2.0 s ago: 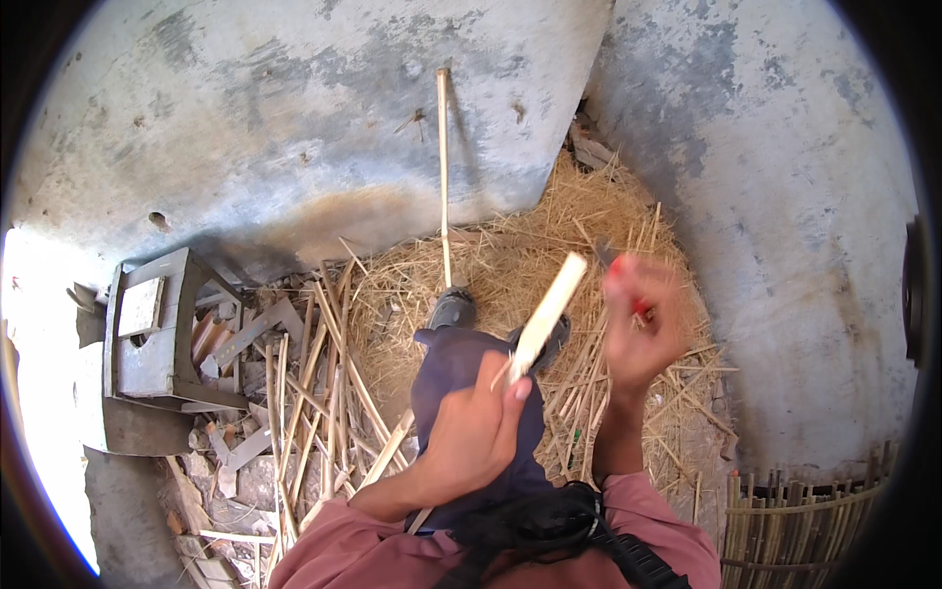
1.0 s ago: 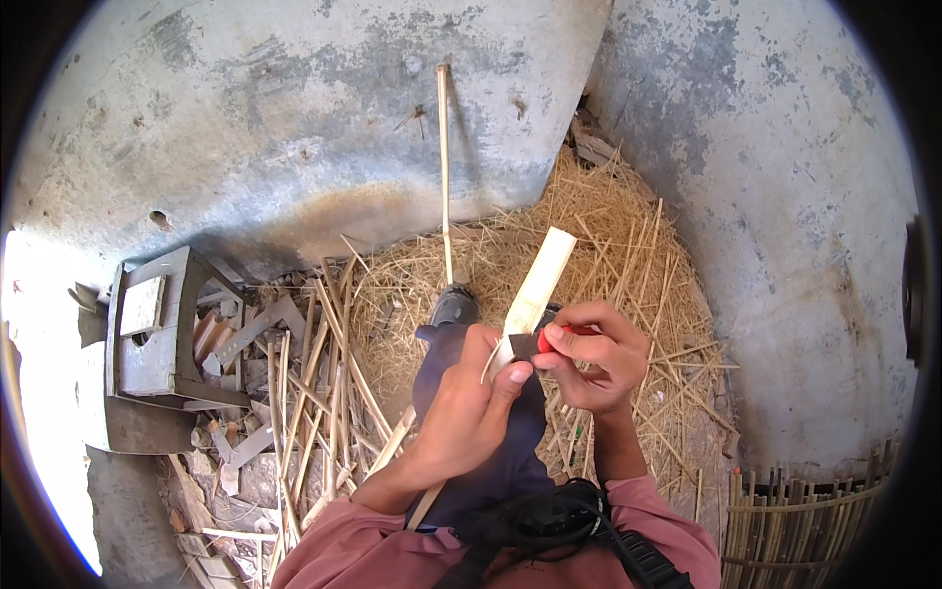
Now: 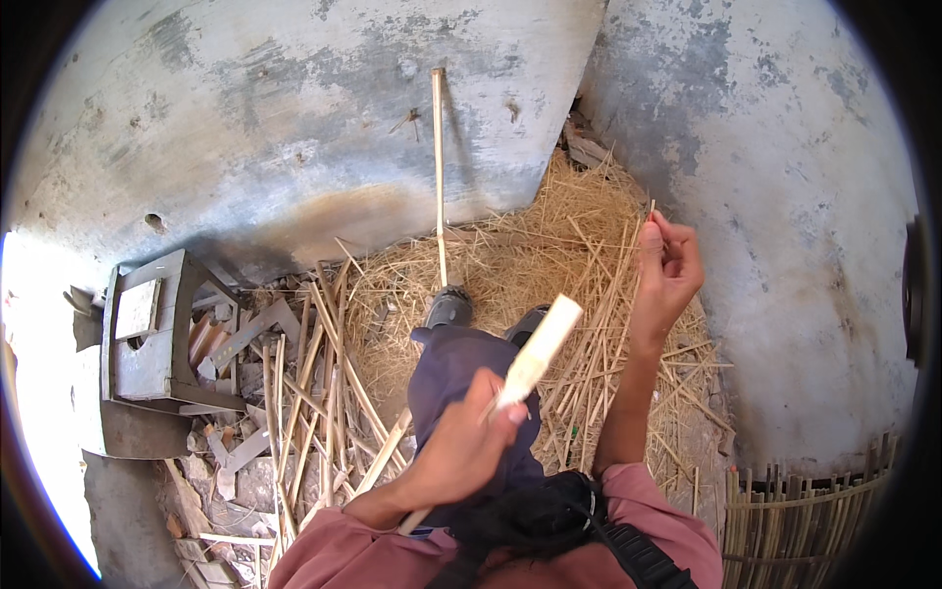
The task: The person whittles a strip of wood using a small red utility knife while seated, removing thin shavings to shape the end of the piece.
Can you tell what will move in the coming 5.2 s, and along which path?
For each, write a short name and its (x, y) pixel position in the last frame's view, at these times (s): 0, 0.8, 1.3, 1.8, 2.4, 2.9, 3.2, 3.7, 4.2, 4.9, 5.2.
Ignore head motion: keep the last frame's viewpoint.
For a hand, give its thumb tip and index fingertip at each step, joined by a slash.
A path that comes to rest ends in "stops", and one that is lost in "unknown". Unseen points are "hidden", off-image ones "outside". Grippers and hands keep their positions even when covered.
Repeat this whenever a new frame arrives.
flat pale bamboo strip: (508, 398) (488, 363) (485, 368) (484, 367) (501, 409) (496, 376) (499, 379) (502, 370) (500, 373) (508, 381) (505, 383)
red utility knife: (652, 224) (541, 344) (540, 345) (539, 340) (669, 233) (563, 347) (556, 357) (549, 356) (547, 356) (624, 270) (570, 350)
left hand: (520, 403)/(505, 402) (532, 376)/(522, 333) (528, 383)/(553, 351) (522, 382)/(494, 394) (516, 433)/(506, 446) (515, 371)/(519, 386) (515, 376)/(517, 382) (516, 370)/(523, 368) (521, 374)/(522, 346) (534, 383)/(517, 379) (530, 382)/(516, 379)
right hand: (650, 224)/(650, 222) (510, 364)/(536, 331) (511, 365)/(536, 335) (510, 354)/(536, 326) (659, 236)/(660, 238) (544, 364)/(546, 334) (532, 373)/(540, 343) (529, 374)/(534, 344) (525, 370)/(536, 342) (625, 273)/(609, 261) (555, 362)/(554, 337)

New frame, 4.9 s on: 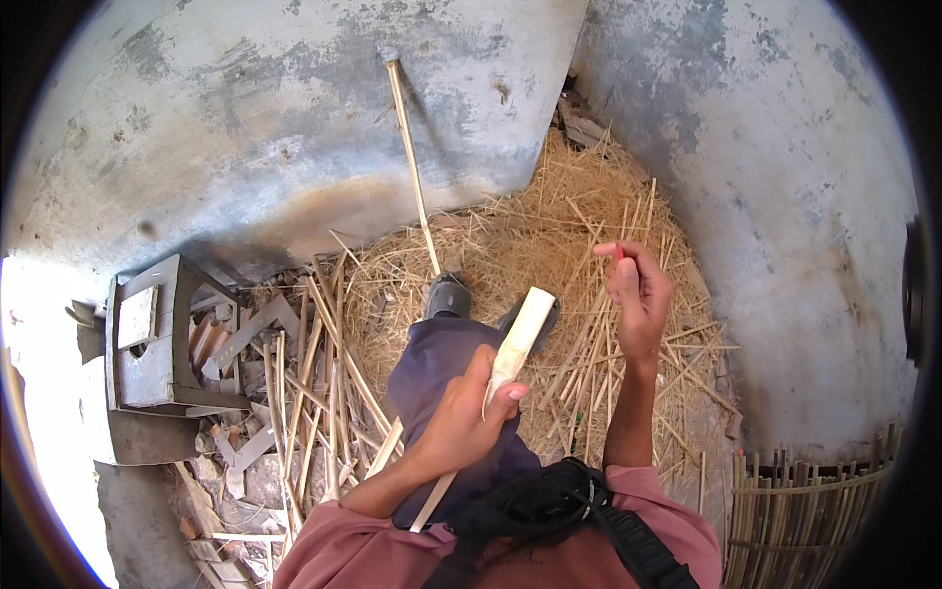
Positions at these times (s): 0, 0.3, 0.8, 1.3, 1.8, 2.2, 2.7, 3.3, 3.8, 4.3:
red utility knife: (620, 258) (562, 347) (540, 355) (562, 310) (633, 236) (546, 349) (541, 352) (557, 307) (565, 309) (554, 305)
left hand: (523, 382)/(508, 376) (520, 381)/(506, 377) (519, 381)/(505, 371) (514, 376)/(513, 347) (518, 378)/(509, 359) (523, 380)/(506, 370) (516, 390)/(516, 342) (513, 377)/(513, 340) (516, 374)/(518, 342) (510, 377)/(511, 327)
right hand: (621, 261)/(603, 248) (545, 360)/(545, 333) (521, 371)/(529, 343) (540, 322)/(556, 296) (638, 239)/(618, 241) (528, 366)/(536, 337) (519, 368)/(531, 340) (538, 317)/(551, 293) (542, 318)/(557, 295) (530, 316)/(542, 293)

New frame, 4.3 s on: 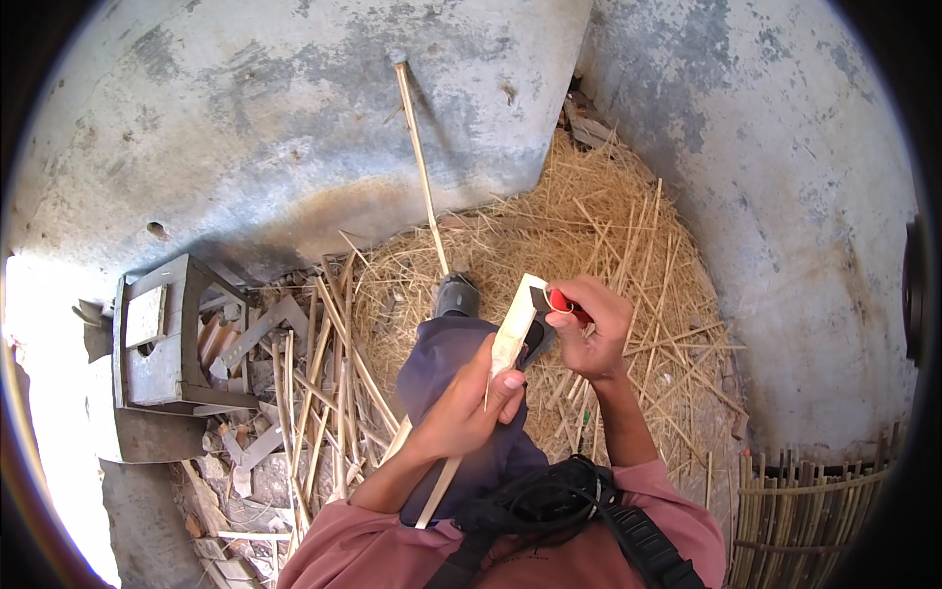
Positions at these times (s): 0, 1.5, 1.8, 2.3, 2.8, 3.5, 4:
red utility knife: (564, 302) (658, 234) (599, 315) (546, 352) (550, 348) (565, 304) (624, 296)
left hand: (521, 372)/(521, 324) (516, 370)/(519, 359) (525, 370)/(521, 366) (511, 378)/(527, 337) (518, 379)/(529, 340) (514, 365)/(526, 359) (518, 369)/(525, 348)
right hand: (540, 312)/(552, 290) (669, 213)/(646, 212) (582, 327)/(576, 302) (525, 367)/(533, 337) (528, 363)/(537, 332) (541, 315)/(553, 287) (586, 307)/(586, 255)

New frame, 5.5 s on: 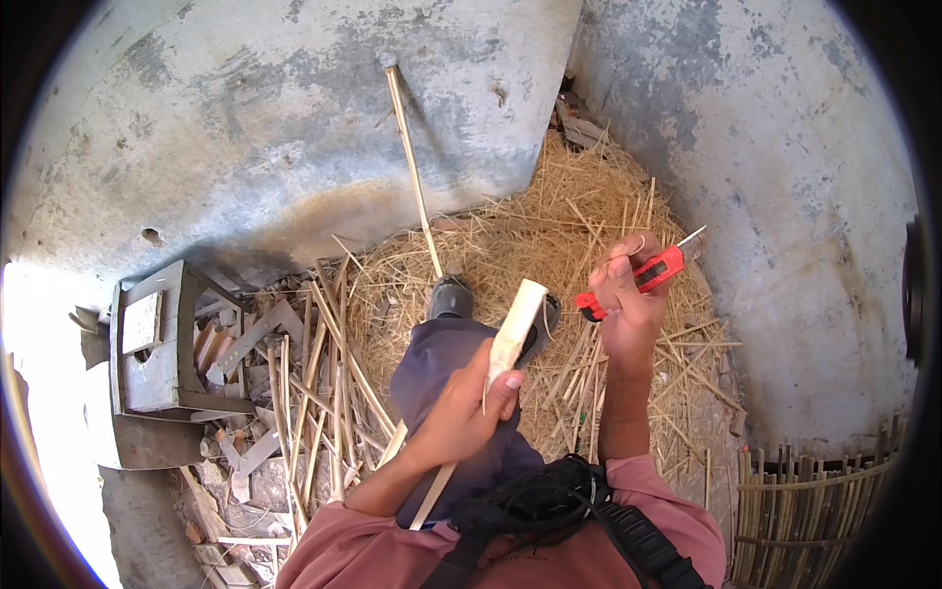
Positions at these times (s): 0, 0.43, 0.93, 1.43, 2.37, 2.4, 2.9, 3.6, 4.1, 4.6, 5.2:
flat pale bamboo strip: (495, 374) (492, 371) (484, 365) (479, 379) (496, 364) (497, 364) (499, 376) (506, 379) (489, 382) (498, 361) (515, 354)
red utility knife: (640, 278) (609, 270) (548, 347) (525, 359) (530, 366) (530, 366) (535, 363) (552, 342) (554, 356) (558, 332) (574, 314)
left hand: (520, 371)/(517, 352) (508, 368)/(522, 360) (493, 360)/(501, 382) (517, 390)/(521, 349) (533, 383)/(527, 372) (530, 380)/(526, 375) (532, 377)/(529, 367) (535, 373)/(537, 369) (522, 372)/(513, 359) (516, 354)/(530, 351) (520, 359)/(533, 334)
right hand: (611, 262)/(613, 255) (592, 262)/(590, 240) (533, 365)/(532, 333) (507, 377)/(514, 344) (522, 379)/(526, 354) (522, 378)/(526, 353) (522, 372)/(532, 347) (536, 349)/(546, 322) (536, 370)/(547, 344) (536, 346)/(554, 322) (553, 325)/(571, 307)

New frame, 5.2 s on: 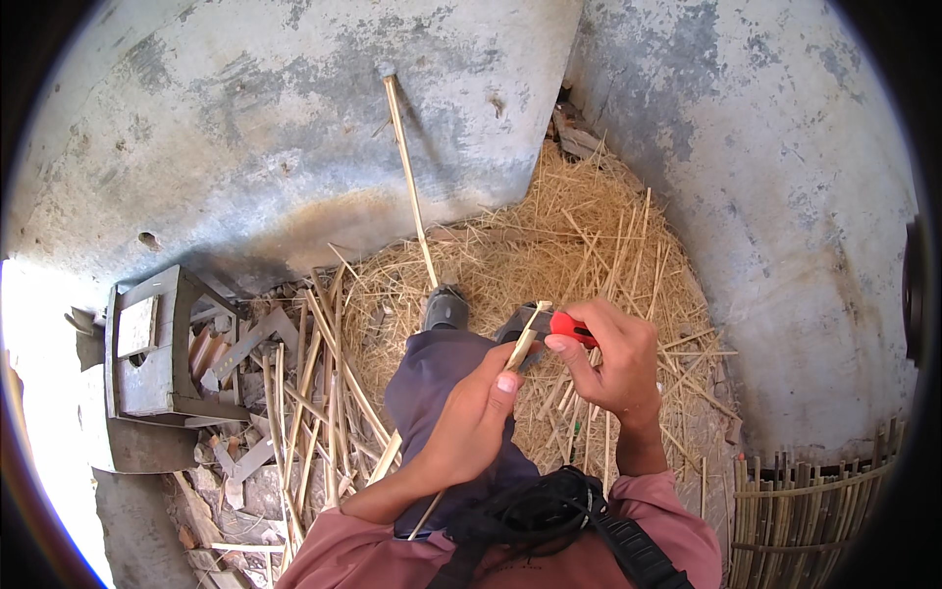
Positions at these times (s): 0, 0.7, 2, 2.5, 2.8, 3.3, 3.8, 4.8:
flat pale bamboo strip: (509, 367) (509, 373) (500, 387) stops
red utility knife: (568, 327) (571, 325) (545, 369) (542, 366) (554, 346) (599, 293) (549, 361) (618, 281)
left hand: (515, 372)/(528, 347) (526, 372)/(523, 361) (544, 391)/(524, 346) (542, 387)/(536, 343) (535, 379)/(530, 339) (535, 378)/(524, 342) (540, 385)/(528, 348) (526, 376)/(528, 382)
right hand: (547, 338)/(565, 320) (548, 334)/(562, 312) (524, 380)/(535, 361) (522, 377)/(533, 358) (529, 354)/(541, 332) (595, 296)/(583, 296) (532, 375)/(541, 352) (625, 258)/(600, 263)

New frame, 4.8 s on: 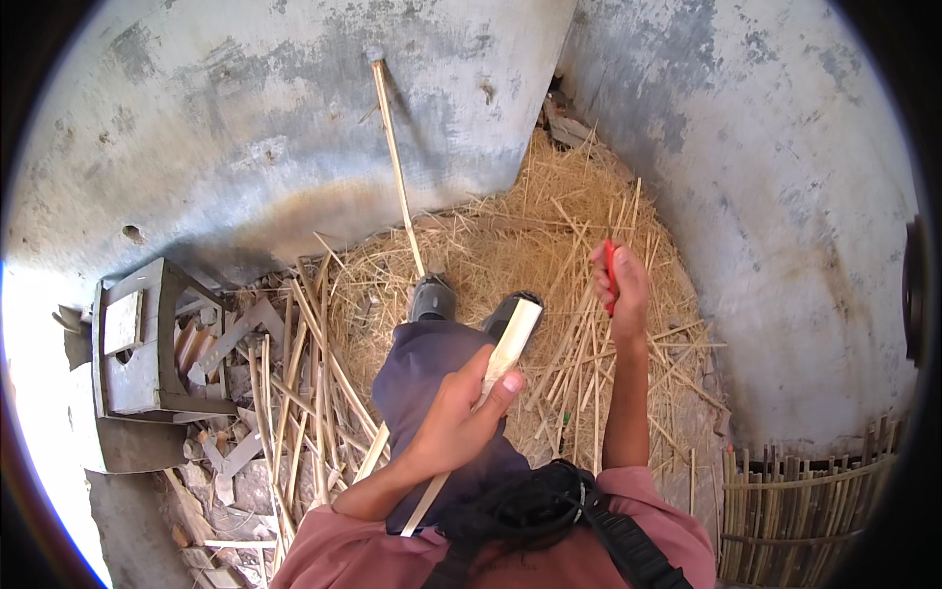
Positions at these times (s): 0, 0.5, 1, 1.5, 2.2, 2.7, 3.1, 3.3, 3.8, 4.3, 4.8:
flat pale bamboo strip: (490, 383) (489, 388) (489, 392) (521, 406) (514, 383) (507, 364) stops
red utility knife: (611, 272) (578, 305) (587, 302) (620, 287) (602, 342) (572, 346) (569, 340) (581, 332) (567, 331) (580, 341) (583, 333)
left hand: (517, 371)/(519, 377) (522, 383)/(514, 379) (524, 396)/(505, 359) (511, 441)/(523, 406) (519, 405)/(505, 368) (515, 374)/(501, 345) (517, 379)/(501, 348) (520, 379)/(508, 346) (518, 376)/(504, 345) (517, 374)/(501, 352) (508, 371)/(504, 353)
right hand: (618, 249)/(592, 254) (536, 317)/(530, 295) (538, 319)/(534, 293) (578, 300)/(575, 280) (592, 359)/(578, 330) (535, 360)/(535, 343) (534, 356)/(532, 348) (551, 346)/(545, 343) (542, 341)/(529, 333) (534, 352)/(529, 344) (536, 346)/(536, 343)

